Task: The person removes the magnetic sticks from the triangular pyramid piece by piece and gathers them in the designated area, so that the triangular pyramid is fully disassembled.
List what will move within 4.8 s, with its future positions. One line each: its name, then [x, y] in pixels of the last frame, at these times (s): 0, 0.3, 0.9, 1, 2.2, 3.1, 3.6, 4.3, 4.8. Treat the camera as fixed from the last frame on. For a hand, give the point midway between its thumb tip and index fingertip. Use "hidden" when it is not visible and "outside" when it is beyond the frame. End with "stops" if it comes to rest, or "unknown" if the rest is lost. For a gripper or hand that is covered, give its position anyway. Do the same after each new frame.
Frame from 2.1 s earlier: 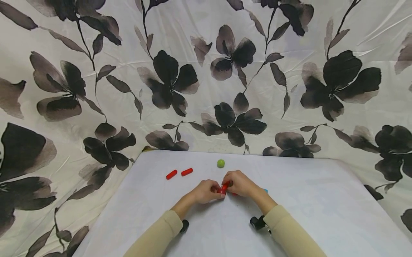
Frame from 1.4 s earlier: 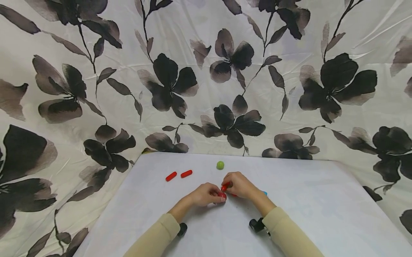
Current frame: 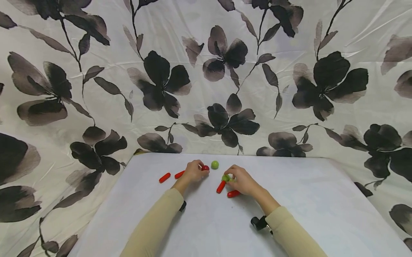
red magnetic stick: [221, 187] [221, 187] [221, 186] [221, 186] [221, 184] [217, 187] [191, 188] [161, 190] [159, 190]
left hand: [201, 169] [200, 165] [198, 167] [198, 167] [214, 187] [209, 189] [184, 191] [154, 193] [151, 192]

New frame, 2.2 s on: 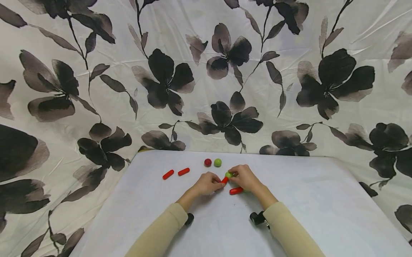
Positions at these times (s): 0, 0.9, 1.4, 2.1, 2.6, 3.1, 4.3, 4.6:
red magnetic stick: [224, 181] [220, 185] [194, 185] [164, 186] stops
left hand: [217, 184] [212, 187] [187, 188] [158, 189] [155, 188] [153, 191] [205, 183] [215, 180]

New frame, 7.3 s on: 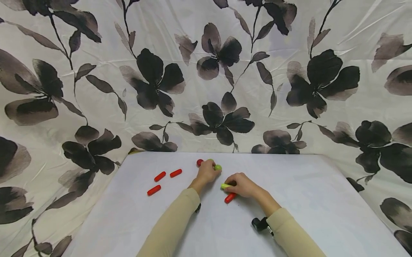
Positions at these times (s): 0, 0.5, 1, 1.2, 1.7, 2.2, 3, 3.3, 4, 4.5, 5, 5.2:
yellow-green magnetic stick: [226, 186] [227, 185] [226, 188] [227, 188] [228, 188] [229, 189] [218, 184] [199, 183] [178, 183] stops
left hand: [212, 168] [209, 172] [209, 184] [212, 186] [219, 188] [220, 190] [210, 186] [192, 184] [171, 183] [170, 184] [172, 184] [183, 187]
right hand: [219, 187] [220, 186] [222, 186] [226, 186] [231, 190] stops

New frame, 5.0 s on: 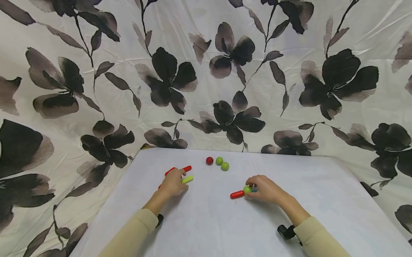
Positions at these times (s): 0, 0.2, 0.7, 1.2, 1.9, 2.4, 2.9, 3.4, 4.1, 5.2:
red magnetic stick: [237, 194] [237, 195] [237, 194] [238, 190] [238, 190] [229, 188] [204, 183] [169, 177] [154, 181] [153, 181]
blue magnetic stick: [254, 189] [255, 191] [257, 194] [259, 198] [259, 199] [259, 199] [258, 198] [258, 198] [258, 198] [245, 201]
left hand: [181, 180] [193, 183] [222, 193] [229, 192] [228, 191] [221, 190] [198, 184] [164, 179] [148, 182] [149, 179]

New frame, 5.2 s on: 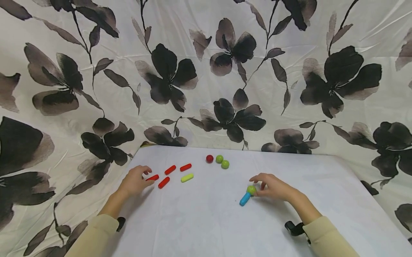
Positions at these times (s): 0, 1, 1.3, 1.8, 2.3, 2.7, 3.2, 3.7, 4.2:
green magnetic ball: [251, 190] [252, 189] [252, 189] [252, 189] [252, 189] [251, 189] [252, 189] [252, 189] [247, 172]
blue magnetic stick: [245, 199] [243, 194] [242, 192] [243, 191] [239, 188] [222, 187] [188, 192] [177, 191] [177, 193]
left hand: [149, 177] [225, 194] [231, 192] [234, 193] [230, 190] [215, 189] [181, 192] [170, 194] [170, 195]
right hand: [245, 186] [243, 189] [243, 189] [243, 189] [243, 189] [243, 189] [243, 189] [243, 189] [239, 171]

